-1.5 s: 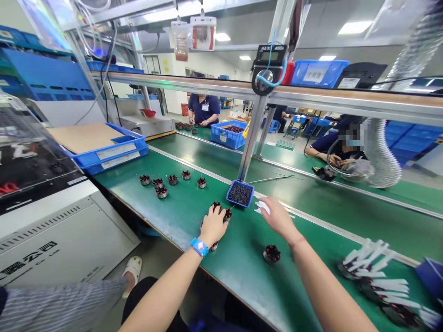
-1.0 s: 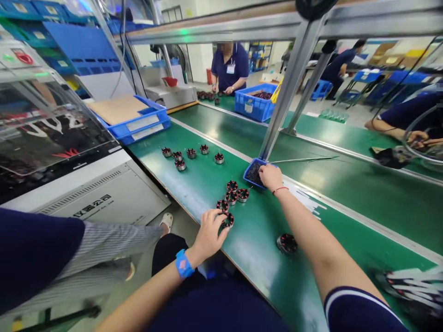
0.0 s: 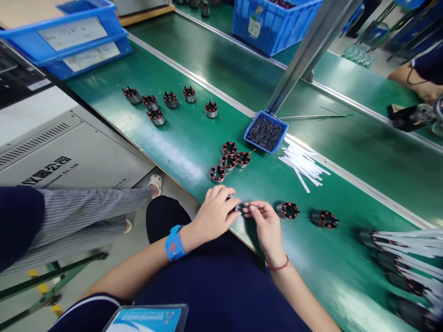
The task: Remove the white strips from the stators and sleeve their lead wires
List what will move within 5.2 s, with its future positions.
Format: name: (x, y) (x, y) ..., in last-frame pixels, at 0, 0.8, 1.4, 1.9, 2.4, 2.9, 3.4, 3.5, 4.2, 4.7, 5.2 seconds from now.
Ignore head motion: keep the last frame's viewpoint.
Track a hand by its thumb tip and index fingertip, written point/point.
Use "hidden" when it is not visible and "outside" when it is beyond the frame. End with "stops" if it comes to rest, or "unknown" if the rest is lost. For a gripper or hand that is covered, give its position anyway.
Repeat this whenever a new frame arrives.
copper-wound stator: (234, 208) (236, 206) (237, 208) (230, 204) (229, 205) (229, 214) (252, 217) (257, 217) stops
copper-wound stator: (217, 174) (217, 174) (217, 174) (217, 174) (217, 174) (217, 174) (217, 174) (217, 174) (221, 197) stops
left hand: (240, 211)/(238, 206) (240, 204)/(240, 207) (240, 204)/(240, 207) (231, 214)/(231, 192) (229, 214)/(231, 195) (231, 226)/(236, 205) (250, 227)/(255, 210) (254, 227)/(257, 207) (226, 203)/(222, 196) (233, 200)/(236, 196) (227, 201)/(229, 200)
right hand: (251, 205)/(249, 205) (251, 202)/(250, 202) (244, 205)/(240, 204) (244, 193)/(236, 197) (236, 197)/(237, 200) (244, 218)/(235, 214) (268, 184)/(260, 177) (272, 153)/(267, 149) (269, 133)/(267, 133) (266, 133)/(264, 135) (246, 163)/(246, 163)

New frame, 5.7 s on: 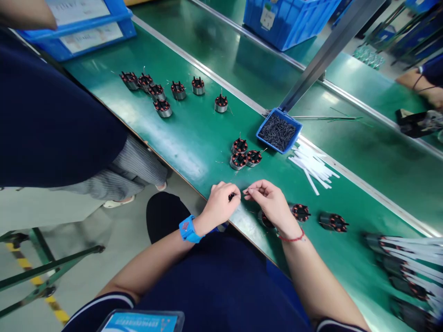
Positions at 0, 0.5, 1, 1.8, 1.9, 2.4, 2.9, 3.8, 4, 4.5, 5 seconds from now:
copper-wound stator: (231, 196) (231, 197) (231, 201) (248, 210) (255, 207) stops
copper-wound stator: (238, 160) (238, 160) (238, 160) (238, 160) (238, 160) (237, 177) (235, 198) hidden hidden (239, 195) (233, 205)
copper-wound stator: (253, 158) (253, 158) (253, 158) (253, 158) (253, 158) (254, 163) (232, 172) stops
left hand: (236, 196)/(239, 201) (236, 195)/(239, 202) (240, 211)/(231, 191) (257, 222)/(257, 203) (262, 221)/(265, 201) (257, 173)/(254, 168) (243, 202)/(239, 196) (244, 193)/(245, 199) (244, 192)/(245, 198) (244, 200)/(242, 194) (238, 213)/(238, 194)
right hand: (248, 189)/(249, 190) (244, 195)/(242, 197) (241, 191)/(240, 199) (273, 200)/(258, 194) (282, 174)/(273, 163) (281, 132)/(278, 134) (279, 144)/(272, 140) (252, 190)/(250, 191) (251, 191)/(246, 192) (245, 189)/(239, 191) (242, 198)/(247, 202)

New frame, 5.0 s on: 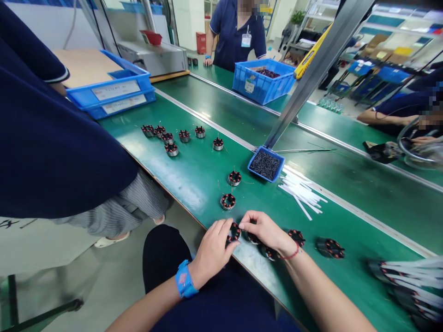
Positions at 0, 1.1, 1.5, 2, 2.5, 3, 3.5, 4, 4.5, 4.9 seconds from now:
copper-wound stator: (233, 232) (240, 229) (233, 225) (257, 234) stops
copper-wound stator: (228, 201) (228, 201) (228, 201) (230, 200) (225, 213) (226, 214) (227, 211) (227, 211) (226, 215) (228, 217)
left hand: (237, 241)/(236, 221) (248, 239)/(247, 220) (239, 234)/(239, 214) (233, 221)/(237, 207) (229, 219)/(227, 213) (230, 215)/(233, 213) (230, 211)/(233, 214) (231, 210)/(233, 213) (231, 221)/(228, 205) (232, 224)/(229, 208)
right hand: (239, 224)/(244, 228) (257, 232)/(246, 225) (273, 201)/(267, 188) (266, 169)/(264, 167) (268, 165)/(265, 166) (243, 198)/(242, 199) (240, 207)/(240, 208) (238, 209)/(235, 212) (235, 205)/(232, 211) (234, 211)/(238, 215)

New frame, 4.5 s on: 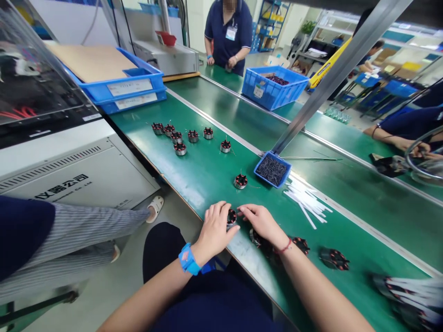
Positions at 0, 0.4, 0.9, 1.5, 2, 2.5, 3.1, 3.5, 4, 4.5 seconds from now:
copper-wound stator: (230, 218) (232, 220) (235, 221) (260, 224) stops
copper-wound stator: (240, 182) (240, 182) (240, 182) (240, 182) (234, 192) (231, 207) stops
left hand: (236, 224)/(233, 208) (237, 228)/(235, 211) (244, 229)/(243, 214) (251, 215)/(251, 201) (242, 196)/(236, 201) (234, 200)/(236, 203) (239, 201)/(239, 207) stops
right hand: (241, 208)/(237, 213) (240, 214)/(244, 218) (253, 226)/(241, 221) (274, 173)/(271, 168) (271, 167)/(271, 169) (267, 176)/(266, 178) (242, 198)/(242, 200) (244, 194)/(246, 193) (244, 193)/(247, 192) (240, 199)/(240, 196)

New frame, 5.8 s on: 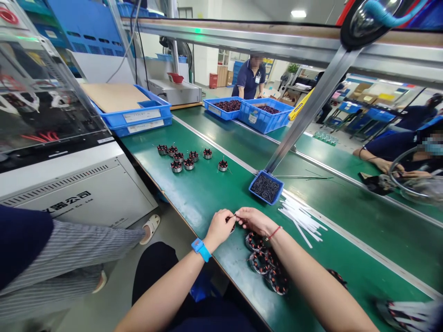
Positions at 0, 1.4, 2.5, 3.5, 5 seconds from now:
copper-wound stator: (229, 220) (236, 228) (250, 223) stops
copper-wound stator: (223, 166) (223, 166) (212, 201) (223, 231) (225, 238)
left hand: (233, 217)/(234, 223) (237, 236)/(240, 219) (217, 202)/(213, 206) (228, 232)/(230, 239) (231, 236)/(231, 244)
right hand: (235, 214)/(238, 217) (259, 195)/(255, 190) (262, 199)/(259, 199) (245, 227)/(241, 227) (241, 231)/(239, 237)

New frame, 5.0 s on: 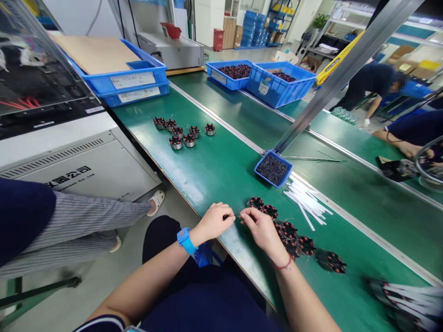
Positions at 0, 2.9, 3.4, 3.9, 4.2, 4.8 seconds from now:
copper-wound stator: (226, 218) (243, 223) (251, 223) stops
copper-wound stator: (176, 143) (176, 143) (176, 142) (201, 178) (224, 208) (231, 220)
left hand: (233, 216)/(233, 224) (251, 237)/(245, 215) (191, 150)/(185, 141) (204, 183)/(199, 180) (230, 211)/(225, 205) (235, 222)/(237, 222)

